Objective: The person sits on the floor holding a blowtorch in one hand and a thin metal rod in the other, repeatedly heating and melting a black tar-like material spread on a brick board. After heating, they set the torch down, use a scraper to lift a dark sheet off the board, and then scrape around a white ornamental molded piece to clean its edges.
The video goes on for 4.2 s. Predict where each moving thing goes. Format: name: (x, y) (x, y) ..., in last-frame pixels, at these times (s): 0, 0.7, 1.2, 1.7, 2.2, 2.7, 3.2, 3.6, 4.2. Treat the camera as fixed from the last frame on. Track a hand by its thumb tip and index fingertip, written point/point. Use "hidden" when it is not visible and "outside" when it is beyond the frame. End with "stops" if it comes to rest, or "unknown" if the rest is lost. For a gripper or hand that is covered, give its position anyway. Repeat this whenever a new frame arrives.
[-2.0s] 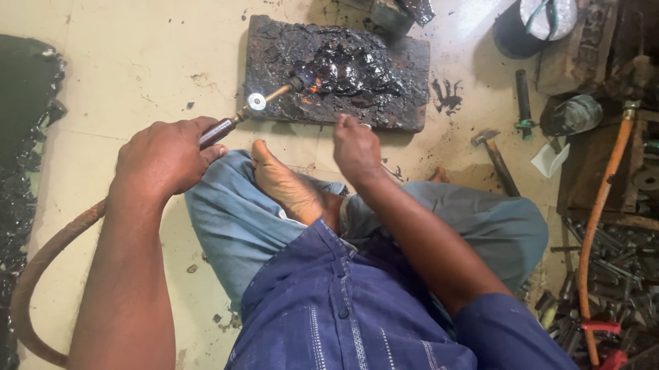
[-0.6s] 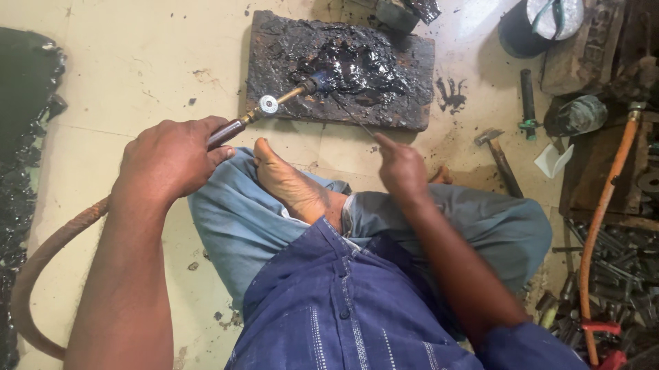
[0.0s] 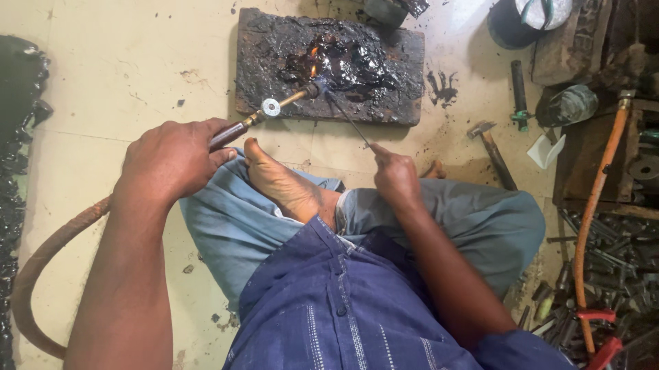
brass gas blowtorch with hose: (270, 108) (266, 107) (265, 107) (261, 107) (239, 92) (233, 92) (246, 97) (257, 97) (262, 102)
thin metal rod: (362, 139) (352, 137) (352, 135) (354, 134) (352, 137) (348, 123) (360, 130) (346, 121) (378, 128)
left hand: (229, 156)/(226, 129) (228, 154)/(222, 128) (227, 155)/(221, 129) (224, 155)/(218, 131) (205, 143)/(198, 120) (200, 144)/(192, 123) (212, 147)/(205, 125) (221, 147)/(214, 125) (224, 151)/(217, 128)
right hand: (381, 160)/(373, 143) (360, 145)/(353, 146) (361, 145)/(354, 144) (364, 147)/(356, 144) (364, 153)/(361, 149) (355, 137)/(350, 130) (366, 139)/(358, 136) (354, 136)/(353, 128) (382, 147)/(381, 139)

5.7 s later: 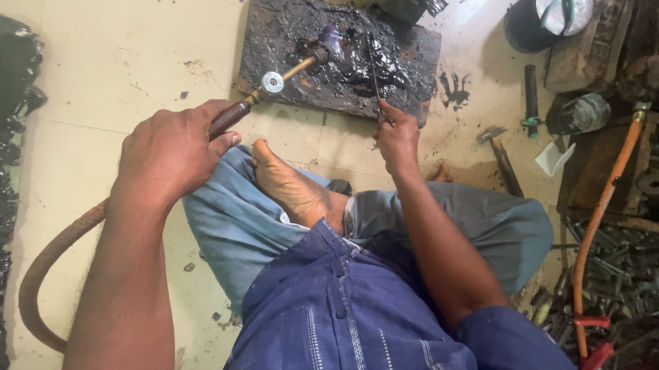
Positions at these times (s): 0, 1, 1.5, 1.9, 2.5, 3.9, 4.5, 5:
brass gas blowtorch with hose: (272, 84) (295, 84) (288, 84) (303, 92) (305, 88) (249, 82) (238, 81) (228, 83)
thin metal rod: (377, 94) (389, 92) (399, 78) (415, 106) (406, 93) (341, 88) (340, 89) (313, 95)
left hand: (237, 136)/(228, 109) (257, 134)/(251, 108) (252, 133)/(244, 112) (264, 139)/(256, 112) (269, 136)/(261, 110) (220, 138)/(205, 112) (211, 138)/(195, 111) (204, 142)/(187, 115)
right hand: (383, 119)/(381, 100) (393, 117)/(393, 90) (417, 92)/(403, 82) (429, 127)/(421, 113) (412, 109)/(409, 96) (346, 114)/(345, 92) (340, 115)/(341, 95) (315, 117)/(314, 97)

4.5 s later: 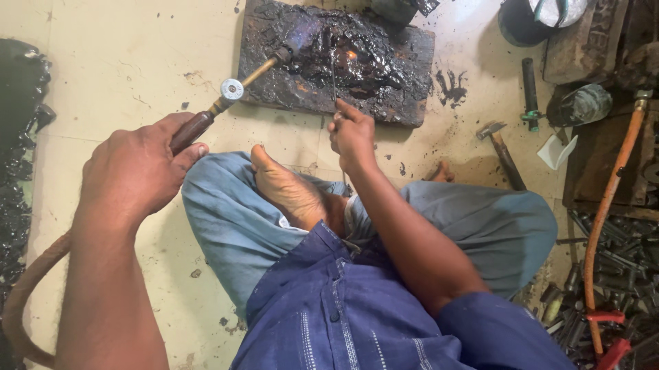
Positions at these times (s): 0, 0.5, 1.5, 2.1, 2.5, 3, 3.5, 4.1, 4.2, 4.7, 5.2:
brass gas blowtorch with hose: (232, 91) (222, 94) (239, 93) (251, 96) (254, 97) (267, 105) (288, 102) (287, 112) (290, 116) (297, 120) (261, 116)
thin metal rod: (336, 94) (309, 100) (355, 85) (361, 105) (374, 115) (390, 119) (420, 114) (435, 131) (447, 126) (437, 124) (417, 124)
left hand: (207, 147)/(192, 122) (201, 151)/(184, 126) (213, 149)/(199, 123) (220, 153)/(207, 129) (226, 152)/(212, 126) (237, 158)/(224, 129) (253, 153)/(245, 126) (254, 162)/(247, 135) (254, 164)/(250, 137) (259, 166)/(254, 142) (229, 165)/(222, 140)
right hand: (337, 119)/(337, 99) (312, 122)/(311, 102) (360, 101)/(357, 84) (360, 125)/(364, 109) (368, 137)/(373, 123) (403, 147)/(396, 122) (436, 136)/(423, 116) (456, 148)/(444, 137) (463, 145)/(453, 132) (452, 145)/(444, 133) (429, 148)/(420, 126)

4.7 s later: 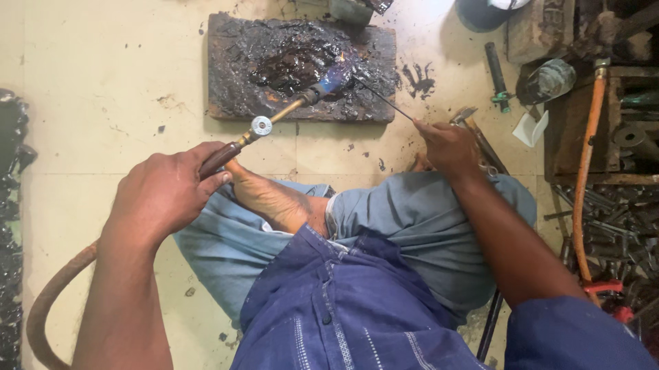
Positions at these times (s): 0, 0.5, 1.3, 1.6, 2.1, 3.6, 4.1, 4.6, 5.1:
brass gas blowtorch with hose: (261, 127) (226, 128) (203, 132) (223, 128) (223, 133) (182, 126) (199, 126) (206, 128) (215, 131)
thin metal rod: (407, 116) (388, 118) (390, 107) (380, 101) (380, 115) (313, 111) (380, 128) (390, 129) (341, 118)
left hand: (228, 177)/(222, 154) (198, 179)/(190, 156) (177, 189)/(169, 164) (193, 184)/(186, 158) (195, 187)/(187, 161) (161, 184)/(146, 160) (176, 182)/(164, 161) (184, 184)/(170, 158) (188, 188)/(177, 163)
right hand: (424, 134)/(415, 123) (403, 140)/(390, 120) (416, 135)/(396, 109) (397, 122)/(381, 107) (394, 141)/(387, 124) (340, 137)/(320, 116) (403, 154)/(385, 134) (399, 145)/(393, 138) (357, 138)/(347, 124)

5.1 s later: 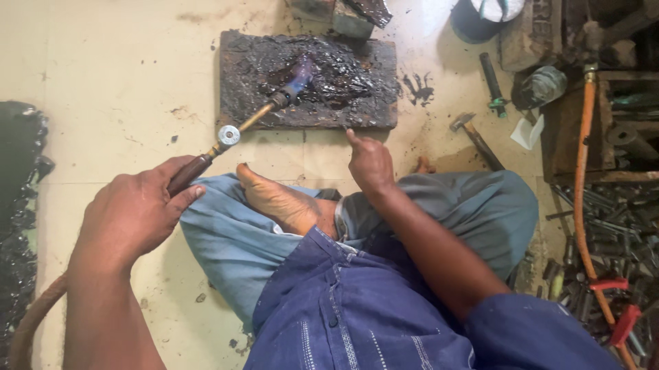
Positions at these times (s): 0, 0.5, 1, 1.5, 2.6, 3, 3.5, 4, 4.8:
brass gas blowtorch with hose: (229, 137) (222, 143) (229, 140) (223, 141) (271, 144) (282, 139) (266, 140) (190, 153) (197, 149)
thin metal rod: (344, 125) (339, 113) (370, 128) (376, 127) (385, 145) (374, 136) (375, 134) (308, 143) (315, 127)
left hand: (204, 190)/(193, 167) (198, 194)/(188, 172) (205, 192)/(194, 171) (198, 192)/(186, 170) (239, 189)/(233, 169) (247, 183)/(247, 159) (234, 187)/(228, 169) (167, 205)/(157, 185) (178, 199)/(167, 178)
right hand: (360, 144)/(350, 131) (349, 127)/(341, 116) (378, 154)/(374, 135) (382, 153)/(378, 134) (388, 171)/(385, 153) (378, 158)/(376, 141) (380, 156)/(377, 139) (321, 161)/(314, 147) (325, 143)/(320, 132)

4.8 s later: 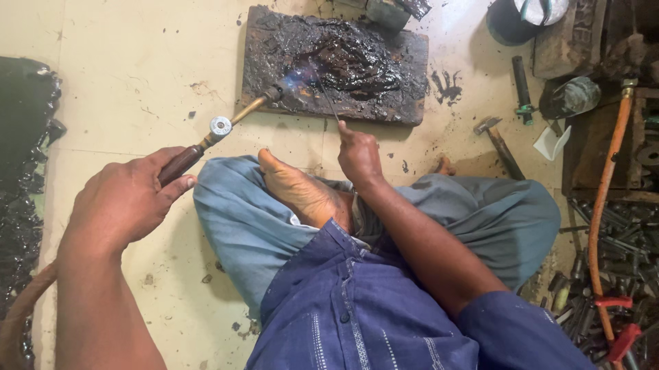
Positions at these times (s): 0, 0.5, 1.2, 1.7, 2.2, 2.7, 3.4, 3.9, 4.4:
brass gas blowtorch with hose: (220, 128) (224, 125) (244, 128) (224, 122) (219, 122) (233, 122) (309, 125) (339, 123) (366, 105)
thin metal rod: (336, 116) (331, 121) (342, 137) (343, 122) (378, 114) (436, 114) (467, 134) (473, 140) (504, 162)
left hand: (197, 178)/(186, 156) (200, 175)/(189, 156) (214, 177)/(208, 156) (200, 175)/(186, 153) (196, 175)/(181, 150) (209, 174)/(192, 149) (271, 167)/(270, 142) (301, 164)/(295, 133) (328, 153)/(318, 121)
right hand: (344, 134)/(340, 123) (340, 141)/(334, 127) (353, 161)/(344, 143) (359, 144)/(346, 126) (404, 136)/(381, 118) (459, 131)/(440, 117) (493, 150)/(479, 136) (489, 142)/(485, 140) (433, 127)/(441, 98)

